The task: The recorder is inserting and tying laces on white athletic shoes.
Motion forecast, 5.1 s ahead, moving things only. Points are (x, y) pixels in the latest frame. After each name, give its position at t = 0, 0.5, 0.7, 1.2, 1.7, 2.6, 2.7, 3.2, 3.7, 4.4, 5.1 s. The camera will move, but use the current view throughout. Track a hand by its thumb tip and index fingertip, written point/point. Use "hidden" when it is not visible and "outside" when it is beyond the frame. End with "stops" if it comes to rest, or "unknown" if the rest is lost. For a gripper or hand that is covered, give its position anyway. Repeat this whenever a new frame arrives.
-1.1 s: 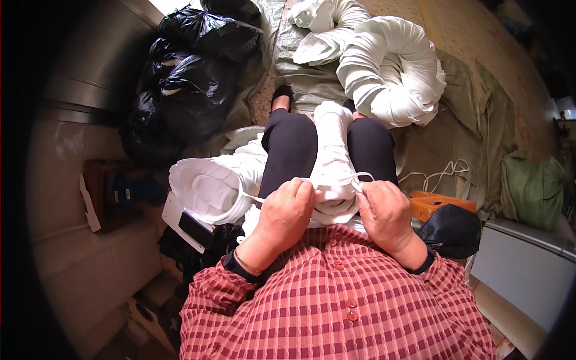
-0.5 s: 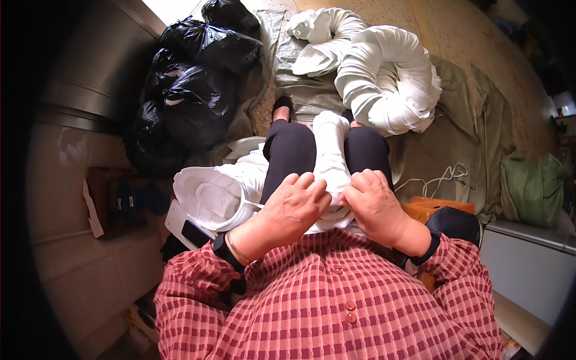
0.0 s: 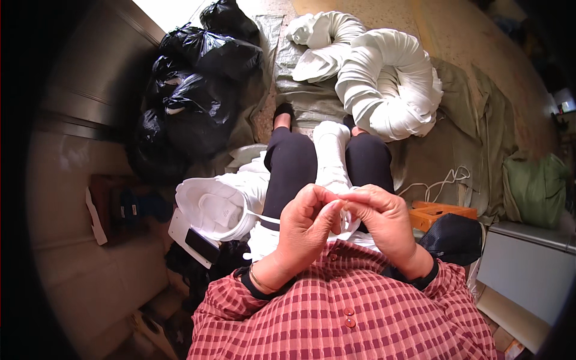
white shoelace: (344, 216) (339, 223) (323, 227) (361, 244) (361, 163) (342, 214) (343, 213) (351, 213) (352, 225) (345, 218) (335, 203)
nested bundle of white shoe uppers: (331, 173) (331, 173) (331, 173) (331, 180) (329, 196) (329, 177) stops
left hand: (336, 204)/(334, 208) (329, 204)/(329, 207) (308, 238)/(304, 241) (430, 333)/(422, 316) (349, 136)/(339, 134) (357, 240)/(357, 234) (357, 242)/(356, 237) (357, 234)/(355, 232) (353, 257)/(355, 245) (339, 257)/(336, 247) (323, 228)/(329, 212)
right hand: (349, 207)/(341, 198) (346, 215)/(349, 180) (349, 216)/(342, 171) (349, 228)/(357, 206) (359, 222)/(359, 211) (347, 231)/(339, 216) (349, 228)/(342, 215) (353, 223)/(352, 212) (384, 253)/(384, 246) (354, 205)/(355, 206) (341, 199)/(344, 197)

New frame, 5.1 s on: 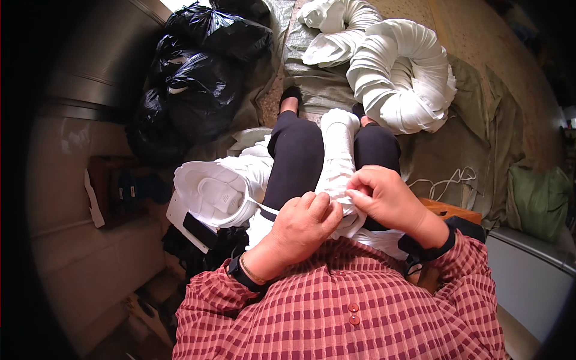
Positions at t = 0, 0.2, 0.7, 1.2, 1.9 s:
nested bundle of white shoe uppers: (339, 169) (339, 170) (338, 170) (338, 166) (343, 128)
single white shoe upper: (212, 193) (212, 193) (212, 193) (217, 189) (360, 179)
left hand: (327, 222)/(334, 206) (321, 221)/(330, 210) (308, 208)/(312, 185) (205, 205)/(195, 211) (384, 202)/(406, 171)
right hand: (349, 193)/(352, 191) (356, 188)/(355, 190) (361, 198)/(367, 176) (343, 237)/(325, 231) (345, 243)/(346, 196)

